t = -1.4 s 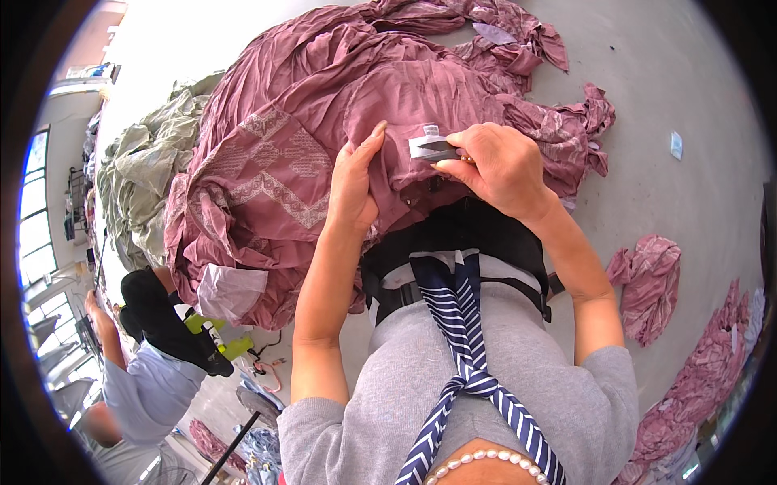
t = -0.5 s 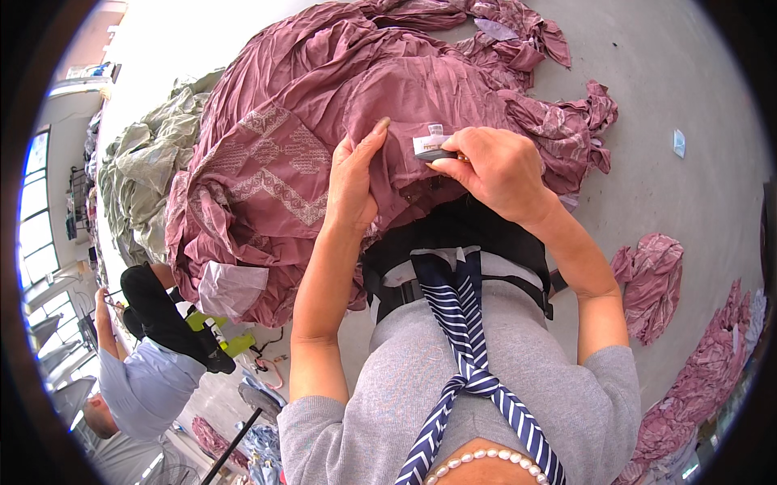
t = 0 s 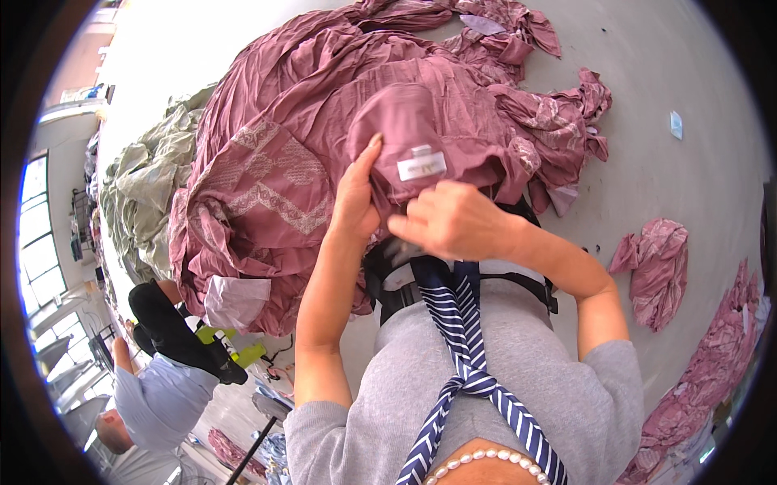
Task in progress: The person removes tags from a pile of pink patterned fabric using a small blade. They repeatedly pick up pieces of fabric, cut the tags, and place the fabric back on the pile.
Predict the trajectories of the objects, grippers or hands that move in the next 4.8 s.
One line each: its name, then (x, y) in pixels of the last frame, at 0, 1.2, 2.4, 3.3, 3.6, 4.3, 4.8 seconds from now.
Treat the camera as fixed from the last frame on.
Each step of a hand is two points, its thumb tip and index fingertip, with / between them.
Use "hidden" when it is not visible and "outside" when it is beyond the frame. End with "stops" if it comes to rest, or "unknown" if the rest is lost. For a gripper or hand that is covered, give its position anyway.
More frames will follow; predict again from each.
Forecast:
thread snips with dark blades: hidden (451, 171) (563, 193) (506, 272) (451, 164) (451, 165) (444, 163)
pink patterned shirt: (388, 133) (381, 140) (375, 139) (377, 167) (342, 166) (380, 147) (373, 144)
left hand: (376, 137)/(398, 127) (381, 164)/(392, 153) (349, 149)/(364, 137) (429, 224)/(441, 185) (142, 281)/(147, 277) (439, 117)/(436, 110) (432, 104)/(430, 98)
right hand: (420, 234)/(405, 223) (446, 184)/(462, 166) (515, 211)/(518, 212) (456, 286)/(454, 230) (455, 170)/(449, 149) (442, 175)/(447, 150) (454, 157)/(456, 153)

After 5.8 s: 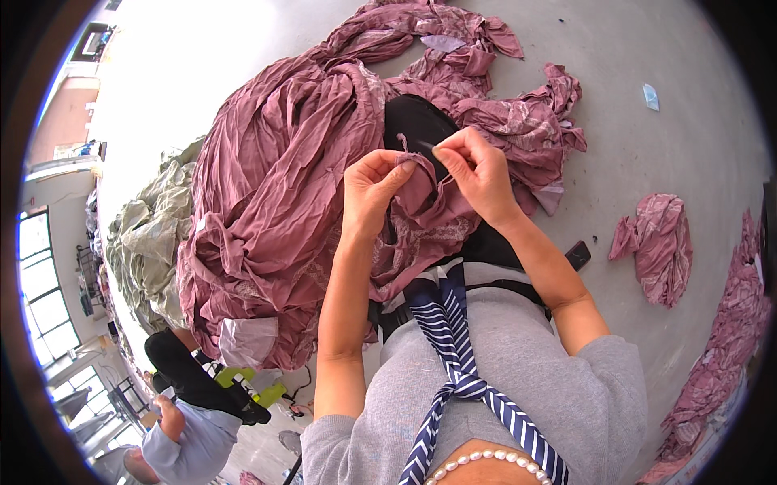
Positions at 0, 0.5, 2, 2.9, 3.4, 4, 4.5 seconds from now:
thread snips with dark blades: (437, 149) (435, 178) (465, 164) (481, 149) (461, 174) (453, 176) (458, 179)
left hand: (408, 163)/(408, 160) (404, 165)/(393, 170) (403, 188)/(418, 168) (410, 188)/(424, 174) (400, 181)/(412, 165) (401, 181)/(414, 165) (394, 184)/(408, 167)
right hand: (436, 154)/(444, 150) (421, 190)/(431, 175) (454, 173)/(465, 145) (460, 157)/(472, 139) (450, 178)/(465, 155) (439, 185)/(455, 166) (428, 185)/(436, 150)

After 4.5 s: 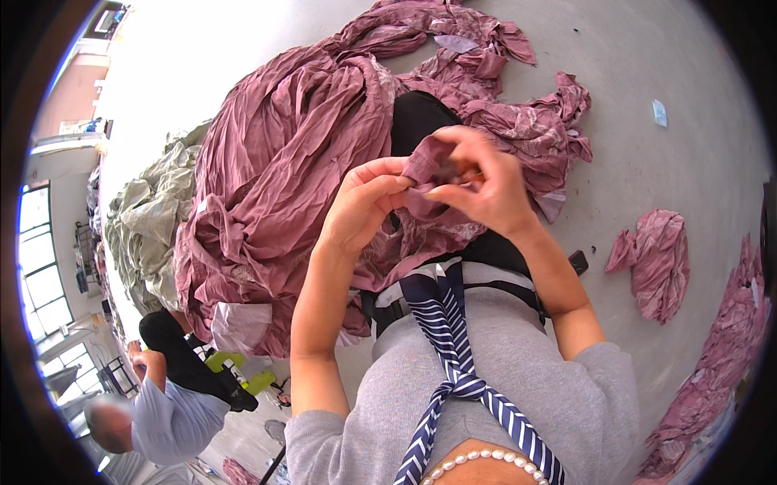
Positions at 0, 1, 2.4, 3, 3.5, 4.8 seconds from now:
thread snips with dark blades: (464, 177) (522, 123) outside (484, 169) (484, 250) (435, 225)
pink patterned shirt: (334, 182) (263, 148) hidden hidden hidden hidden
pink patterned shirt: hidden hidden (376, 143) (396, 200) (393, 207) (373, 199)
left hand: (400, 177)/(415, 162) (211, 193)/(204, 181) (407, 197)/(396, 157) (333, 212)/(350, 200) (405, 269)/(401, 250) (376, 241)/(394, 237)
right hand: (434, 181)/(445, 147) (513, 117)/(507, 130) (321, 7)/(315, 12) (462, 186)/(467, 183) (488, 248)/(475, 241) (423, 236)/(434, 215)

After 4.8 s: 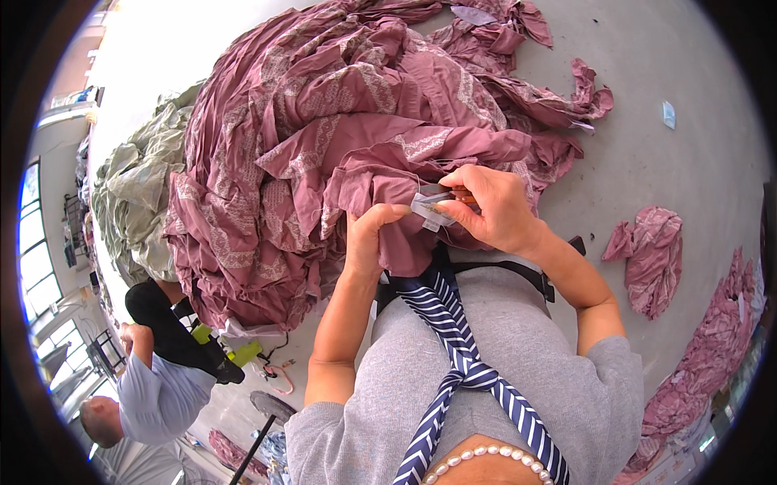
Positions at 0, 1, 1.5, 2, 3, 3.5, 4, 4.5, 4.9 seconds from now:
thread snips with dark blades: (452, 196) (469, 166) (491, 125) (496, 111) (481, 143) (483, 134) (445, 148) (464, 118) (463, 115)
pink patterned shirt: (382, 164) (389, 167) (399, 158) (380, 150) (405, 145) (410, 148) (383, 140) stops
left hand: (383, 210)/(403, 207) (383, 232)/(391, 201) (367, 234)/(377, 215) (462, 159)/(457, 108) (462, 157)/(464, 148) (421, 112)/(429, 102) (405, 137)/(407, 131) (403, 138)/(401, 142) (395, 147)/(390, 140)
right hand: (438, 207)/(451, 186) (455, 180)/(464, 153) (459, 129)/(470, 136) (467, 121)/(475, 130) (470, 148)/(485, 136) (450, 146)/(450, 120) (418, 161)/(430, 146) (430, 144)/(436, 139) (427, 138)/(429, 133)

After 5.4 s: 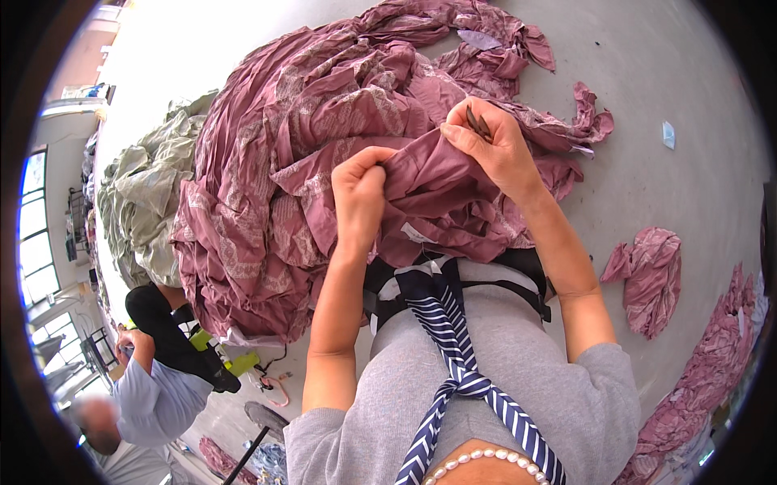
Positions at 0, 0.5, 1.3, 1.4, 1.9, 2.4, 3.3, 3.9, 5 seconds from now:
thread snips with dark blades: (478, 125) (480, 123) (462, 148) (459, 148) (453, 150) (458, 161) (461, 170) (537, 162) (494, 185)
left hand: (380, 175)/(399, 157) (414, 173)/(414, 155) (398, 149)/(419, 148) (399, 148)/(420, 149) (398, 145)/(420, 149) (373, 121)/(427, 144) (375, 114)/(434, 140) (148, 238)/(141, 237) (428, 193)/(428, 198)
right hand: (443, 130)/(453, 137) (454, 119)/(471, 105) (446, 158)/(460, 139) (447, 159)/(458, 139) (445, 159)/(459, 141) (445, 176)/(459, 148) (444, 171)/(450, 142) (510, 159)/(514, 157) (489, 186)/(485, 175)

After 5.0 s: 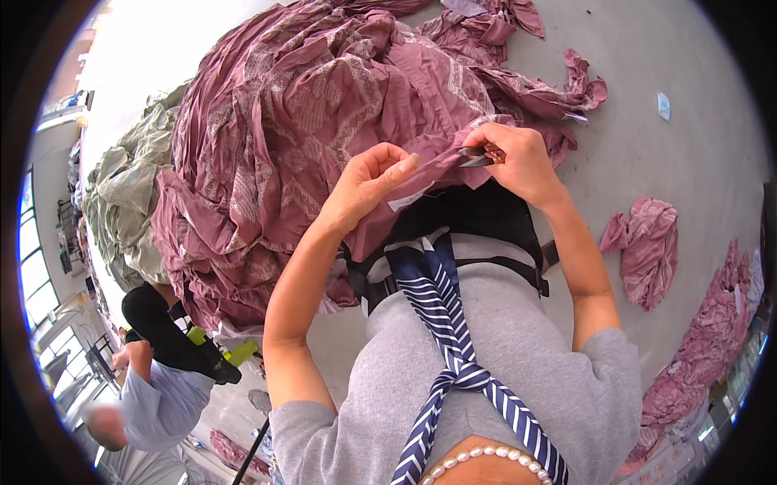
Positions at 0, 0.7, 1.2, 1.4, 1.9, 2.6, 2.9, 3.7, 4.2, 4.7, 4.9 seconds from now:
thread snips with dark blades: (483, 154) (470, 175) (465, 165) (469, 160) (449, 177) (421, 192) (426, 183) (623, 237) (582, 229) (529, 261) (536, 271)
pink patterned shirt: (382, 133) (385, 126) (389, 123) (388, 126) (385, 126) (366, 134) (408, 116) (442, 112) (423, 95) (418, 99) (415, 98)
left hand: (412, 166)/(412, 171) (406, 157)/(420, 159) (409, 156)/(424, 160) (406, 152)/(421, 154) (406, 151)/(422, 152) (404, 156)/(412, 159) (390, 156)/(399, 157) (343, 115)/(338, 119) (312, 85)/(313, 94) (323, 98)/(321, 108) (332, 96)/(327, 101)
right hand: (478, 155)/(473, 144) (459, 187)/(475, 167) (451, 169)/(466, 158) (459, 170)/(473, 149) (442, 191)/(454, 168) (417, 209)/(428, 181) (433, 198)/(453, 173) (619, 225)/(608, 236) (579, 219)/(566, 239) (518, 280)/(524, 263) (520, 287)/(527, 272)

